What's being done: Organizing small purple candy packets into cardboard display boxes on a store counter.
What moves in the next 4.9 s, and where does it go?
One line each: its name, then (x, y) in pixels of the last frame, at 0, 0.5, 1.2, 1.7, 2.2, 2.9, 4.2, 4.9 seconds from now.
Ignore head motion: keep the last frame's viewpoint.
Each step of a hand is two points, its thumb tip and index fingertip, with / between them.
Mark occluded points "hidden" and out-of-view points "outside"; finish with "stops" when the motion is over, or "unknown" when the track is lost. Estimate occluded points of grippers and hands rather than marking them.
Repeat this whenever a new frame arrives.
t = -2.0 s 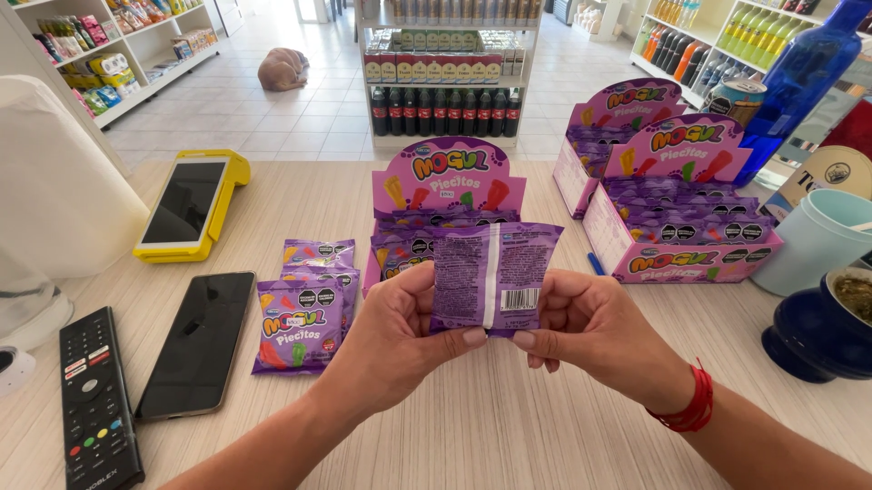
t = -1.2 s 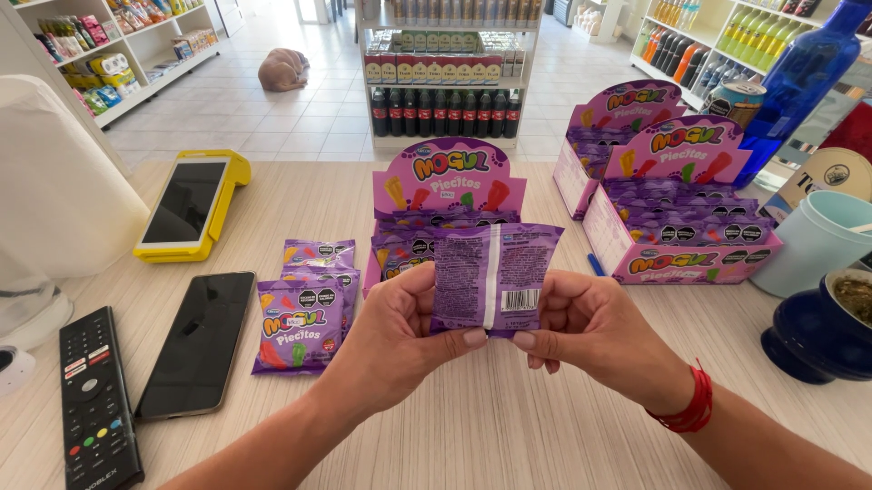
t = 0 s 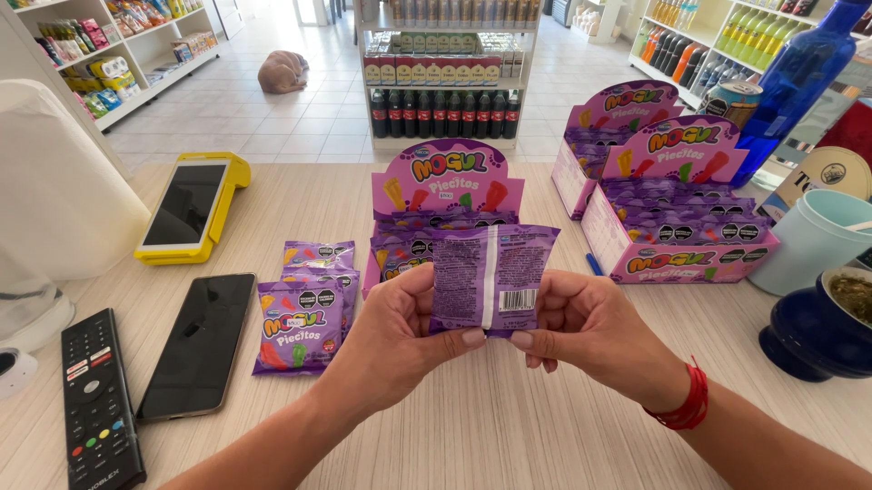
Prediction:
purple Mogul candy packet: (490, 279) (491, 279) (490, 278) (489, 280) (490, 279) (490, 280) (487, 271) (493, 318)
left hand: (489, 337)/(485, 296) (490, 338)/(483, 297) (489, 337)/(483, 296) (489, 338)/(482, 298) (488, 338)/(484, 296) (488, 337)/(482, 298) (486, 324)/(474, 280) (474, 335)/(482, 285)
right hand: (512, 340)/(509, 318) (512, 340)/(510, 320) (512, 342)/(509, 318) (511, 341)/(510, 317) (512, 341)/(509, 317) (512, 342)/(509, 318) (511, 338)/(509, 317) (490, 385)/(483, 346)

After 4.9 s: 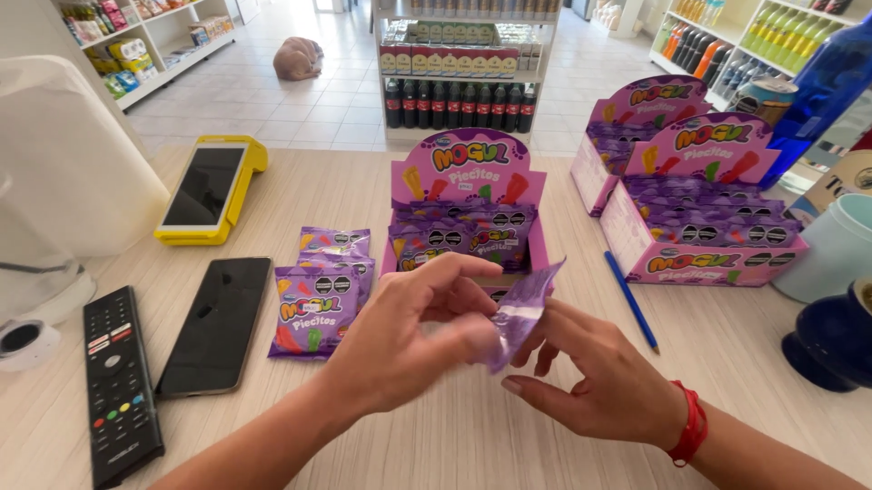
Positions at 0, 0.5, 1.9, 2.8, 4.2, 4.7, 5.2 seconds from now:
purple Mogul candy packet: (522, 313) (373, 346) (306, 353) stops
purple Mogul candy packet: (429, 248) (429, 248) (485, 306) (511, 256) (523, 263) stops
left hand: (499, 329)/(506, 278) (361, 321)/(358, 328) (456, 267)/(441, 265) (478, 281)/(485, 245) (499, 310)/(483, 210) stops
right hand: (510, 380)/(503, 341) (512, 351)/(504, 339) (510, 360)/(502, 284) (533, 315)/(537, 272) (530, 321)/(532, 271) stops

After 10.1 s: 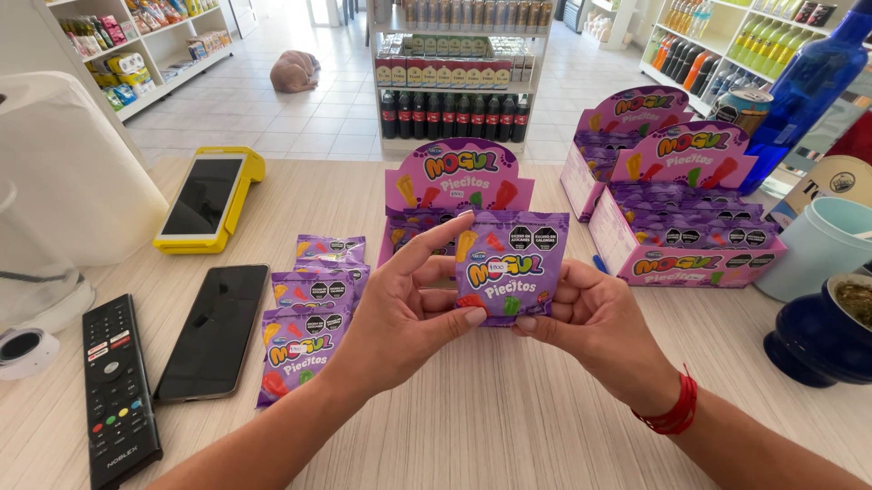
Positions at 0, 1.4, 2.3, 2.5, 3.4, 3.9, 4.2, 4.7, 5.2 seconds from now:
left hand: (486, 312)/(470, 218) (485, 313)/(470, 218) (485, 313)/(470, 218) (485, 312)/(470, 217) (485, 313)/(470, 218) (486, 312)/(470, 218) (487, 313)/(471, 218) (487, 313)/(471, 218) (485, 305)/(488, 251)

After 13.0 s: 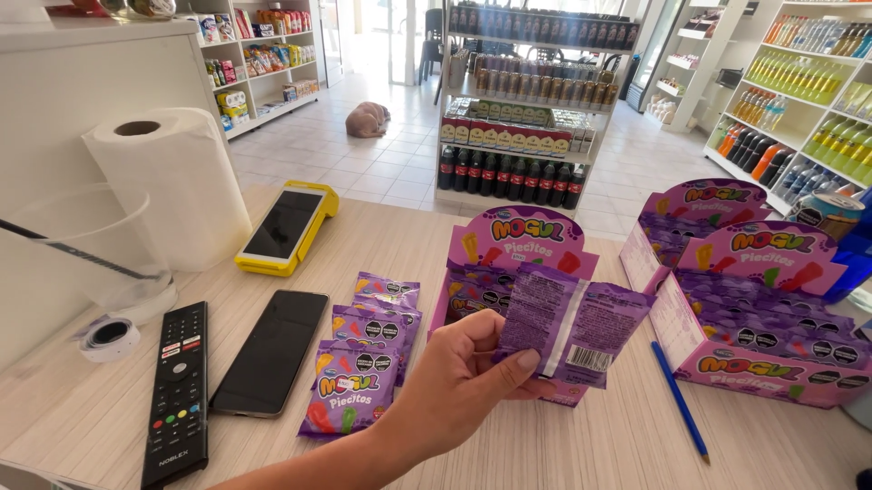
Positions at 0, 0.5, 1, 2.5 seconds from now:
purple Mogul candy packet: (571, 327) (573, 327) (570, 324) (577, 354)
left hand: (536, 357)/(540, 348) (537, 358)/(540, 349) (535, 355)/(533, 353) (560, 414)/(538, 391)

